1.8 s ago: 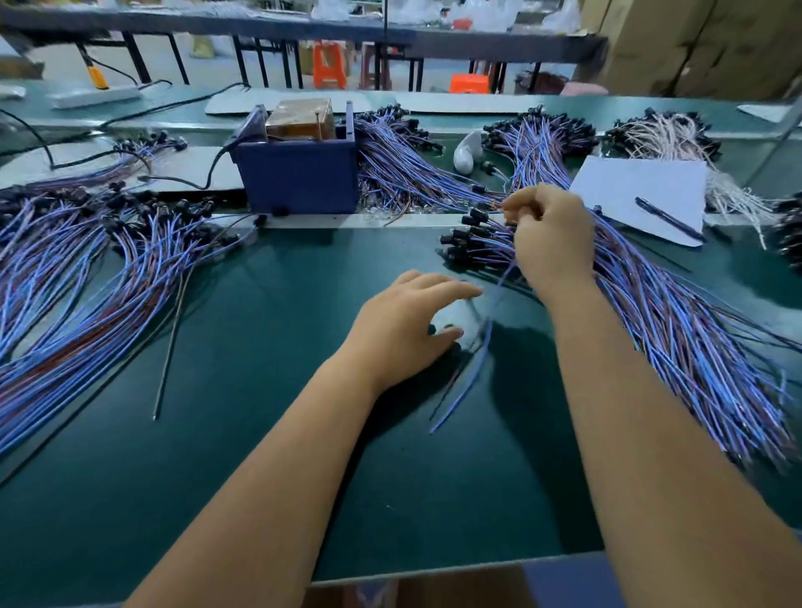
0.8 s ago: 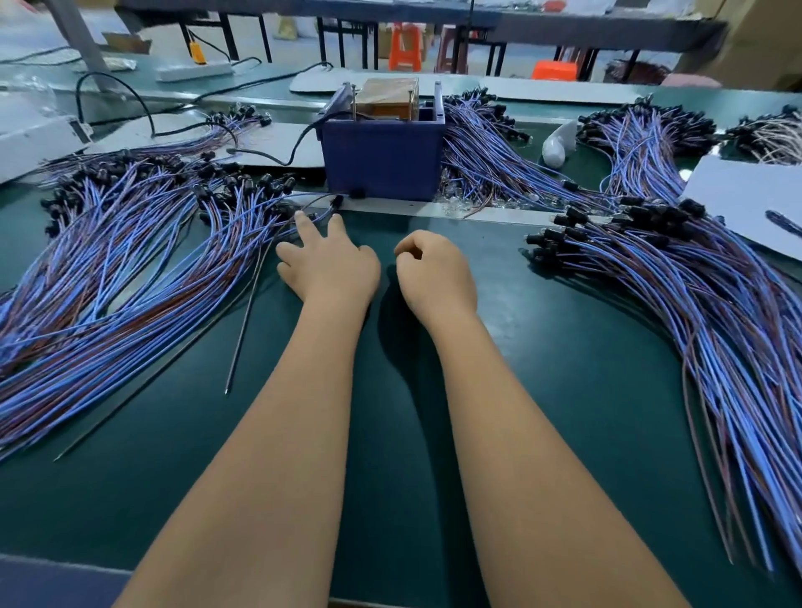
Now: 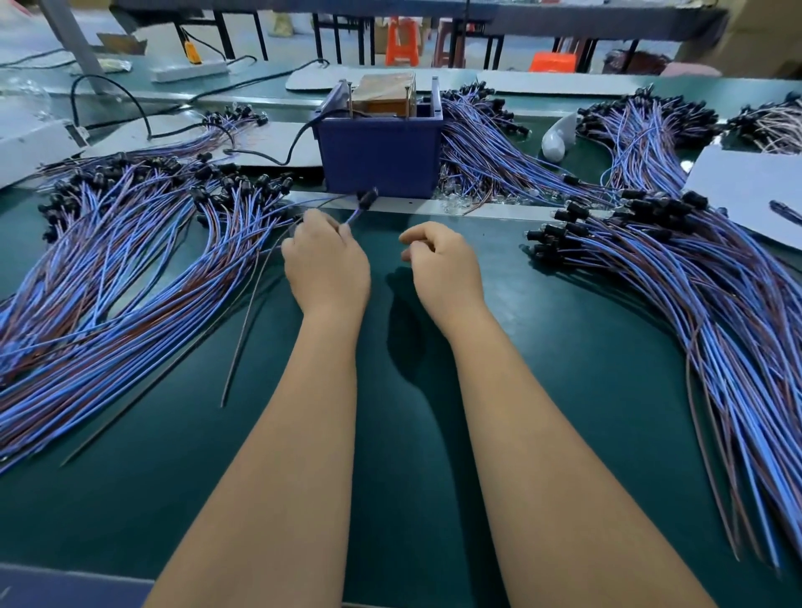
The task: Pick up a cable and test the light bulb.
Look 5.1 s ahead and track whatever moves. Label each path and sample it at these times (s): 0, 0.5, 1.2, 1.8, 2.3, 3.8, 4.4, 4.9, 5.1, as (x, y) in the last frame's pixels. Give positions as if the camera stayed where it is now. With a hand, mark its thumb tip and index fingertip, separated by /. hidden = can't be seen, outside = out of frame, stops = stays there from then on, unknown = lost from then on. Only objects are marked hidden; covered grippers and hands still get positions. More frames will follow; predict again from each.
blue and brown bulb cable: (286, 241) (313, 255) (409, 241) (406, 245) (373, 260) (357, 262) (355, 262) (347, 262) (345, 263)
left hand: (340, 221)/(333, 227) (365, 186)/(376, 220) (370, 223)/(392, 246) (402, 231)/(424, 242) (354, 219)/(378, 221) (344, 217)/(370, 215) (342, 223)/(367, 217) (330, 220)/(357, 216) (326, 220)/(353, 215)
right hand: (421, 249)/(397, 239) (417, 216)/(387, 233) (434, 234)/(430, 230) (408, 260)/(383, 252) (431, 232)/(416, 230) (451, 218)/(438, 218) (418, 226)/(403, 225) (414, 234)/(397, 232) (411, 232)/(395, 233)

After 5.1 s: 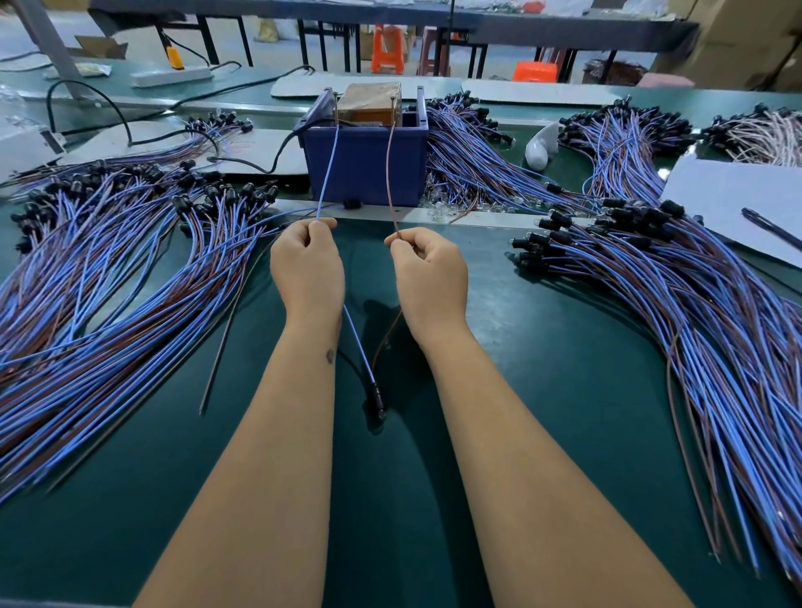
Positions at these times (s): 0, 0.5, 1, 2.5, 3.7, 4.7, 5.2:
blue and brown bulb cable: (332, 273) (332, 273) (331, 275) (438, 290) (616, 338) stops
blue and brown bulb cable: hidden hidden hidden hidden hidden (277, 256) (322, 246)
left hand: (313, 230)/(340, 225) (311, 232)/(337, 224) (310, 235)/(335, 224) (452, 295)/(462, 306) (357, 247)/(342, 215) (297, 242)/(296, 237) (352, 201)/(380, 236)
right hand: (398, 242)/(383, 243) (397, 241)/(382, 238) (400, 242)/(382, 240) (464, 229)/(459, 215) (398, 264)/(390, 259) (399, 270)/(383, 277) (450, 214)/(391, 234)

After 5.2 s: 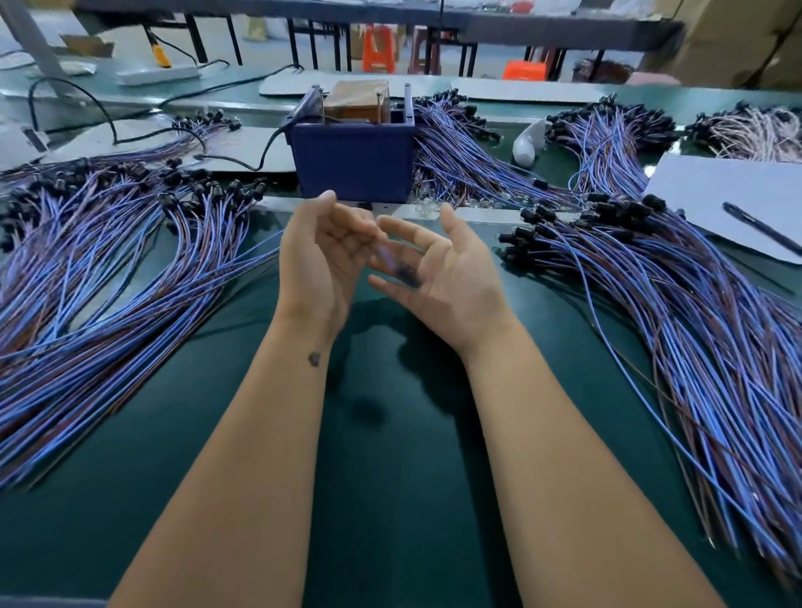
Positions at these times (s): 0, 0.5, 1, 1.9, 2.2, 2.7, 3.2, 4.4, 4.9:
blue and brown bulb cable: (307, 241) (423, 219) (381, 266) (466, 252) (407, 259) (390, 248) (330, 271) (336, 261) (326, 262)
blue and brown bulb cable: hidden (205, 278) (205, 278) (191, 281) (174, 287) stops
left hand: (337, 196)/(365, 230) (419, 250)/(414, 300) (386, 228)/(407, 233) (299, 230)/(271, 213) (372, 225)/(396, 225) (362, 226)/(386, 236) (335, 225)/(359, 229) (337, 226)/(350, 196) (316, 231)/(335, 215)
right hand: (436, 209)/(378, 229) (427, 222)/(425, 210) (375, 259)/(368, 266) (452, 228)/(434, 230) (396, 241)/(380, 246) (394, 244)/(380, 244) (439, 221)/(422, 212) (419, 237)/(411, 207) (413, 240)/(401, 210)

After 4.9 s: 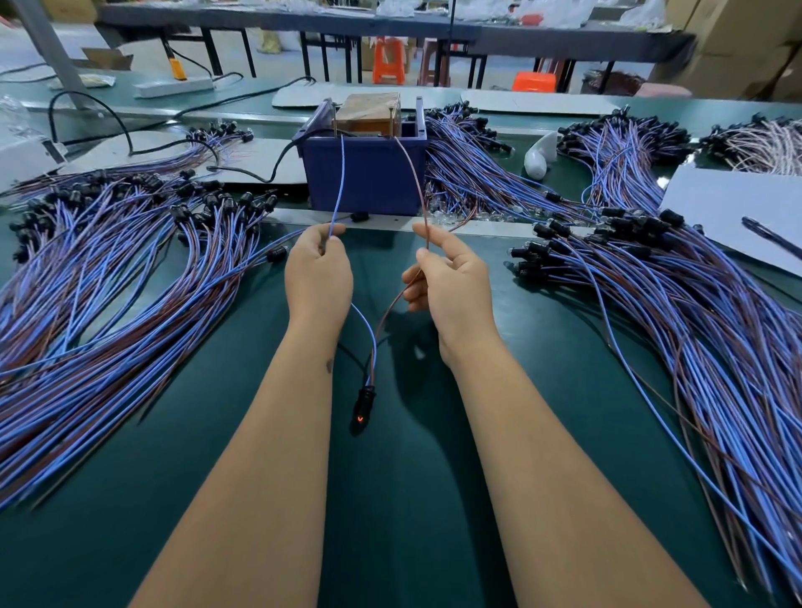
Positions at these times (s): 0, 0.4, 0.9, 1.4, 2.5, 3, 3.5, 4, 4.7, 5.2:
blue and brown bulb cable: (336, 276) (328, 275) (326, 273) (326, 274) (325, 274) (384, 267) (388, 256) (412, 288) (609, 309) (612, 342)
left hand: (326, 244)/(345, 229) (315, 245)/(334, 233) (314, 245)/(331, 233) (315, 243)/(333, 233) (316, 248)/(331, 234) (383, 239)/(395, 242) (323, 202)/(342, 215) (423, 263)/(428, 295) (459, 307)/(477, 308) (301, 273)/(286, 247)
right hand: (424, 255)/(412, 224) (420, 256)/(405, 228) (432, 256)/(422, 224) (429, 257)/(418, 224) (429, 260)/(420, 226) (408, 267)/(383, 242) (390, 262)/(387, 260) (456, 237)/(449, 212) (612, 248)/(591, 212) (424, 270)/(424, 240)

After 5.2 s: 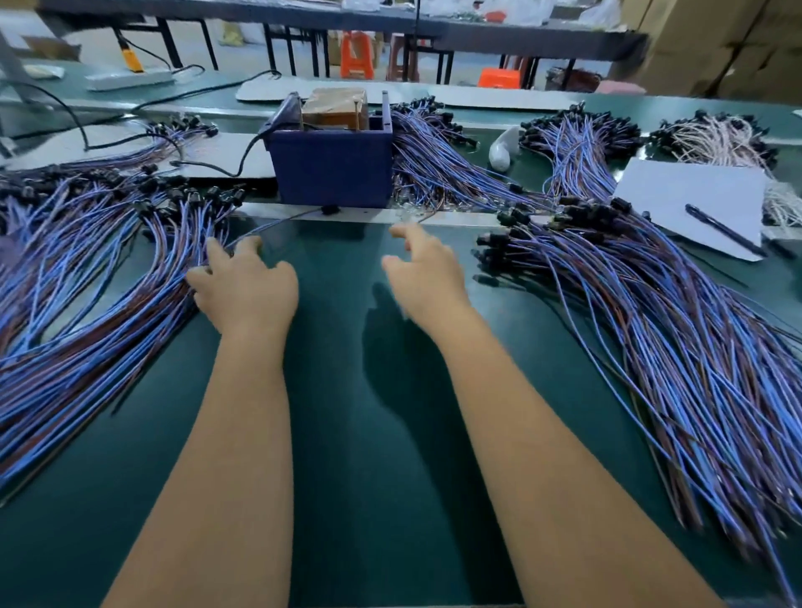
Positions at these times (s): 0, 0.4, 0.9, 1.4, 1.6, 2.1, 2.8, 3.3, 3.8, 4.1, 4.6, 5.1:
blue and brown bulb cable: (228, 248) (249, 276) (253, 275) (258, 280) (277, 287) (287, 220) (375, 254) (401, 264) (393, 273) (414, 271) (409, 274) (401, 272)
blue and brown bulb cable: (148, 301) (177, 294) (178, 293) (161, 296) stops
left hand: (270, 266)/(253, 241) (257, 261)/(253, 247) (282, 258)/(282, 248) (318, 249)/(326, 220) (321, 264)/(314, 240) (310, 223)/(324, 217) (375, 227)/(369, 261) (358, 236)/(386, 246) (365, 238)/(395, 231) (325, 225)/(350, 223) (308, 231)/(333, 219) (301, 226)/(302, 198)
right hand: (391, 259)/(391, 231) (374, 272)/(370, 254) (374, 270)/(365, 269) (373, 269)/(366, 268) (373, 270)/(364, 268) (391, 259)/(371, 257) (396, 226)/(369, 233) (402, 229)/(382, 220) (384, 240)/(361, 240) (412, 234)/(390, 240) (403, 244)/(381, 231) (395, 246)/(377, 233)

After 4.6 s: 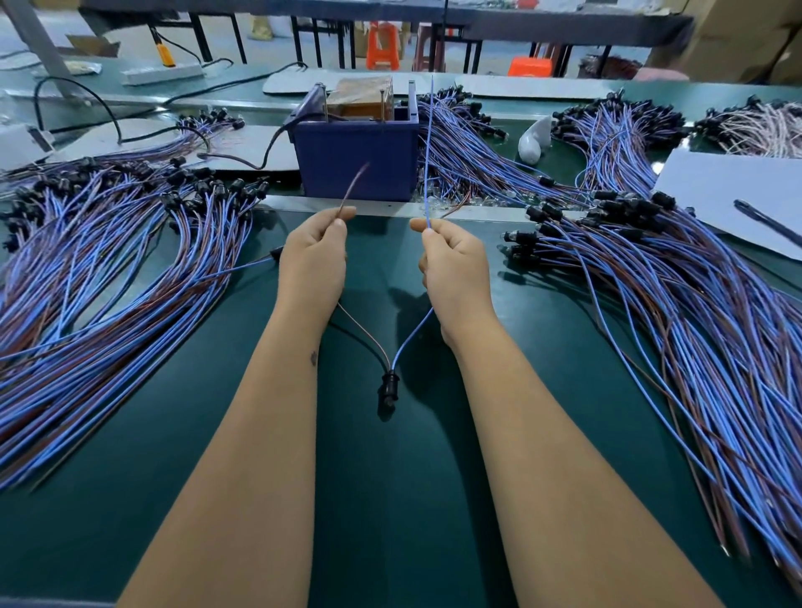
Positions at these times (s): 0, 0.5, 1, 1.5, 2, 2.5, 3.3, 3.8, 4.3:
left hand: (333, 224)/(358, 212) (326, 218)/(327, 190) (318, 214)/(326, 186) (301, 209)/(302, 180) (298, 216)/(299, 192) (299, 215)/(300, 191) (284, 215)/(287, 190) (284, 214)/(287, 189) (361, 221)/(380, 222)
right hand: (429, 239)/(407, 225) (421, 240)/(403, 227) (418, 241)/(400, 229) (419, 240)/(400, 227) (418, 241)/(398, 230) (420, 241)/(400, 228) (419, 241)/(398, 229) (419, 241)/(398, 228) (409, 237)/(390, 234)

